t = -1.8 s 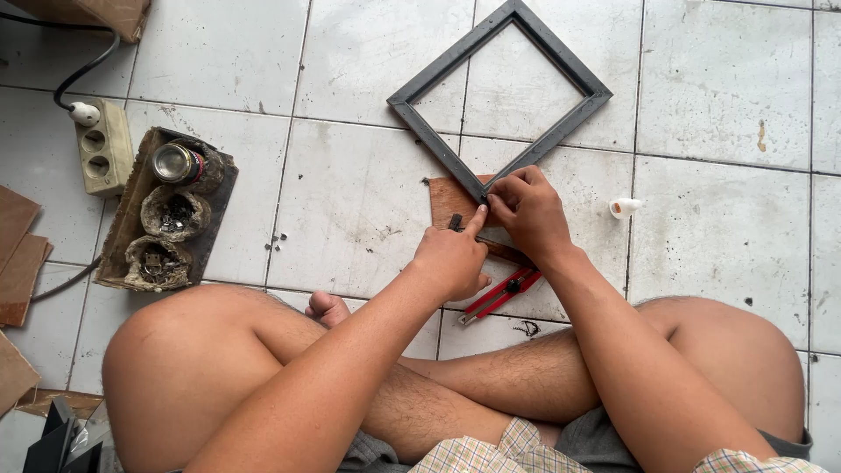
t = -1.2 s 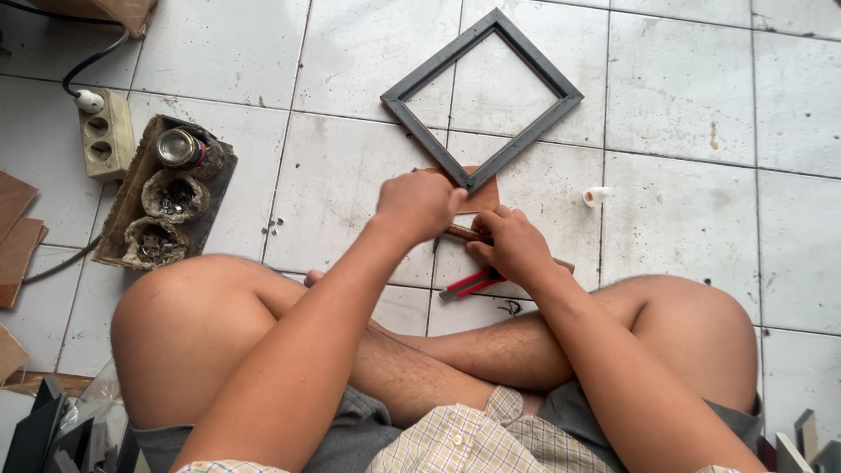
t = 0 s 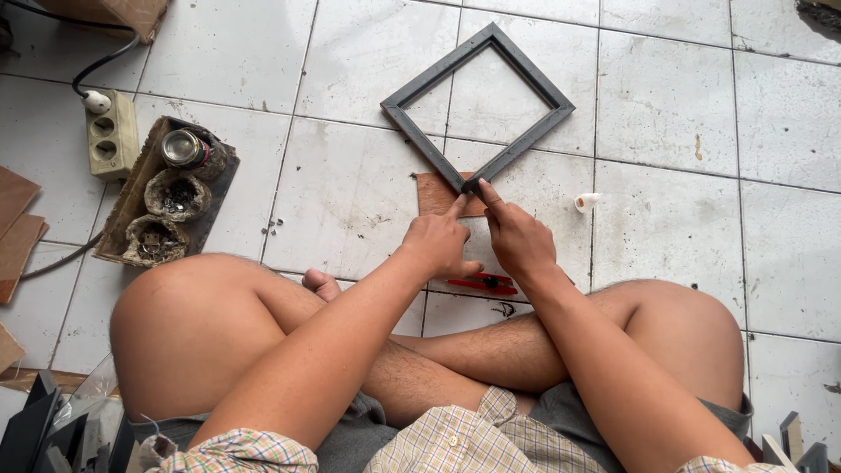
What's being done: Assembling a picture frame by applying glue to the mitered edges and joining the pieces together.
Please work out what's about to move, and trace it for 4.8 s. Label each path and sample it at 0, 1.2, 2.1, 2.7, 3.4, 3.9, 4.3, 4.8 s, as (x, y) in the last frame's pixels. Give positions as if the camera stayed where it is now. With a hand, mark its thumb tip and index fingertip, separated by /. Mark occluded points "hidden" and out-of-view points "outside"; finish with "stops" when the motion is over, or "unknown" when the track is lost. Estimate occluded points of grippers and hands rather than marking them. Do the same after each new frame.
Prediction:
dark gray picture frame: (478, 108) (478, 108) (478, 108) (476, 98) (498, 79) (460, 93) (465, 87) (471, 84)
small hammer with wooden handle: (497, 217) (498, 212) (499, 210) (487, 249) stops
left hand: (476, 265)/(458, 243) (472, 269)/(457, 246) (467, 262)/(455, 247) (373, 146)/(406, 163) (376, 122)/(393, 140) (437, 141)/(436, 144) (444, 136)/(457, 153) (469, 206)/(461, 183)
right hand: (492, 213)/(482, 180) (489, 210)/(482, 178) (492, 215)/(493, 194) (444, 182)/(451, 153) (519, 154)/(517, 144) (520, 178)/(536, 168) (506, 161)/(502, 163) (499, 157)/(499, 161)

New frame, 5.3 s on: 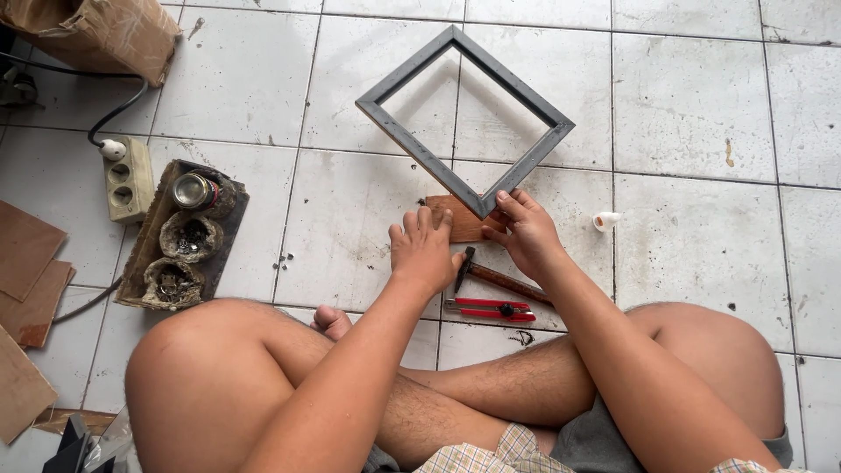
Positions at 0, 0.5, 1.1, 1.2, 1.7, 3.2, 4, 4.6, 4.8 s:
left hand: (461, 253)/(445, 214) (457, 255)/(446, 222) (445, 211)/(438, 228) (444, 198)/(440, 238) (332, 165)/(361, 175) (325, 166)/(344, 171) (453, 221)/(449, 239) (466, 265)/(461, 226) (466, 261)/(459, 224)
right hand: (501, 192)/(500, 197) (497, 200)/(491, 206) (493, 211)/(495, 222) (483, 199)/(465, 224) (295, 250)/(287, 238) (343, 198)/(345, 196) (503, 203)/(504, 193) (470, 208)/(461, 186) (469, 208)/(463, 180)

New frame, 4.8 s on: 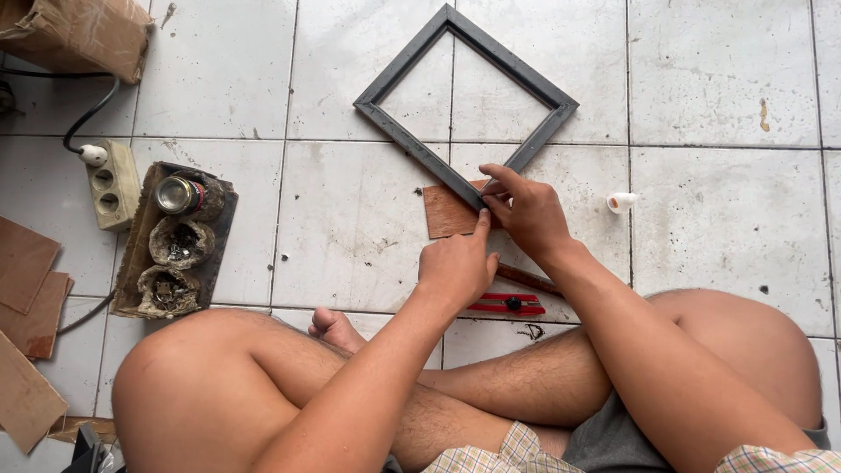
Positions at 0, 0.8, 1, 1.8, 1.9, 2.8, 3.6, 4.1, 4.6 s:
small hammer with wooden handle: (523, 277) (513, 278) (536, 245) (524, 220) (520, 227) (531, 206) (520, 221) (538, 262) (512, 277)
left hand: (490, 256)/(480, 215) (461, 234)/(456, 223) (451, 245)/(457, 219) (467, 256)/(480, 214) (468, 255)/(480, 212) (470, 257)/(482, 212) (470, 256)/(480, 213) (435, 186)/(461, 188) (437, 169)/(487, 193)
right hand: (491, 198)/(483, 169) (498, 283)/(504, 265) (511, 241)/(513, 226) (523, 223)/(513, 181) (519, 228)/(501, 189) (530, 215)/(529, 172) (520, 224)/(511, 183) (513, 262)/(519, 252) (489, 231)/(483, 219)

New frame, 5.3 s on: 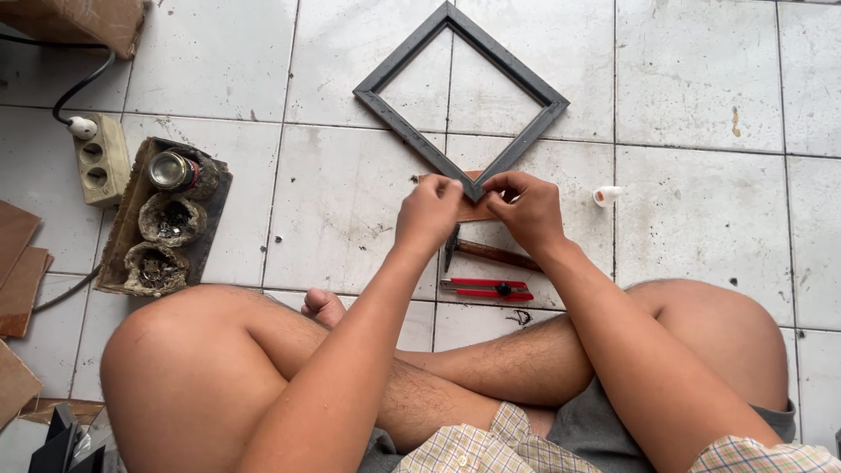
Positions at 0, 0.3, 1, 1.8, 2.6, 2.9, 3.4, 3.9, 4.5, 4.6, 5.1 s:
small hammer with wooden handle: (499, 255) (499, 255) (499, 255) (499, 255) (525, 216) (509, 217) (505, 225) (502, 223) (498, 226) (503, 216) (500, 224)
left hand: (462, 185)/(457, 189) (467, 238)/(472, 202) (469, 239)/(469, 205) (450, 220)/(438, 209) (472, 249)/(473, 211) (469, 248)/(469, 209) (461, 249)/(470, 208) stops
right hand: (490, 195)/(485, 189) (489, 191)/(481, 169) (483, 196)/(478, 191) (486, 197)/(486, 185) (521, 218)/(519, 193) (513, 222)/(507, 186) (503, 219)/(493, 187) (496, 219)/(487, 194) (492, 216)/(487, 191) (492, 212)/(488, 186) (489, 217)/(483, 198)

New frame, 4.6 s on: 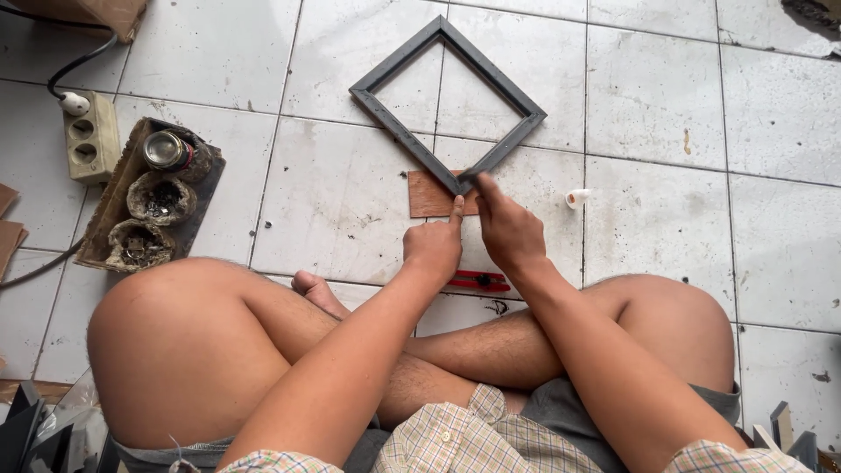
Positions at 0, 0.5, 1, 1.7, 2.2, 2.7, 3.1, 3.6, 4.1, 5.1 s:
dark gray picture frame: (448, 105) (448, 105) (450, 94) (445, 119) (460, 95) (521, 123) (514, 102) (492, 75) (472, 97) (475, 88)
small hammer with wooden handle: (490, 201) (487, 209) (519, 240) (532, 258) stops
left hand: (445, 237)/(454, 199) (444, 238)/(454, 203) (459, 164)/(449, 188) (492, 175)/(487, 157) (595, 143)/(562, 111) (419, 159)/(382, 177) (467, 161)/(473, 184) (452, 130)/(466, 150) (446, 138)/(453, 165) (285, 70)/(320, 163)
right hand: (480, 199)/(476, 175) (477, 204)/(471, 187) (503, 251)/(497, 229) (509, 212)/(507, 222) (454, 215)/(467, 178) (618, 168)/(577, 169) (489, 180)/(483, 202) (502, 187)/(474, 215) (487, 172)/(471, 183) (460, 193)/(438, 225)

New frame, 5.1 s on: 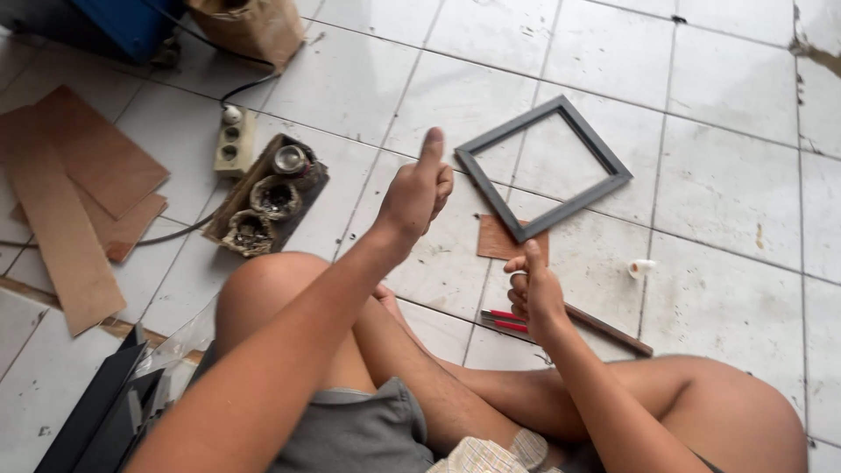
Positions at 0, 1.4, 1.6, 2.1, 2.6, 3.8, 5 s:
small metal V-nail: hidden hidden hidden hidden (534, 238) (557, 280) (523, 226)
left hand: (431, 130)/(437, 199) (426, 121)/(468, 164) (426, 123)/(466, 166) (435, 140)/(462, 178) (519, 236)/(540, 215) (557, 292)/(561, 273) (518, 294)/(507, 273)
right hand: (533, 244)/(509, 270) (344, 241)/(342, 241) (352, 239)/(349, 235) (388, 214)/(399, 213) (551, 234)/(541, 232) (564, 279)/(557, 277) (529, 230)/(526, 221)

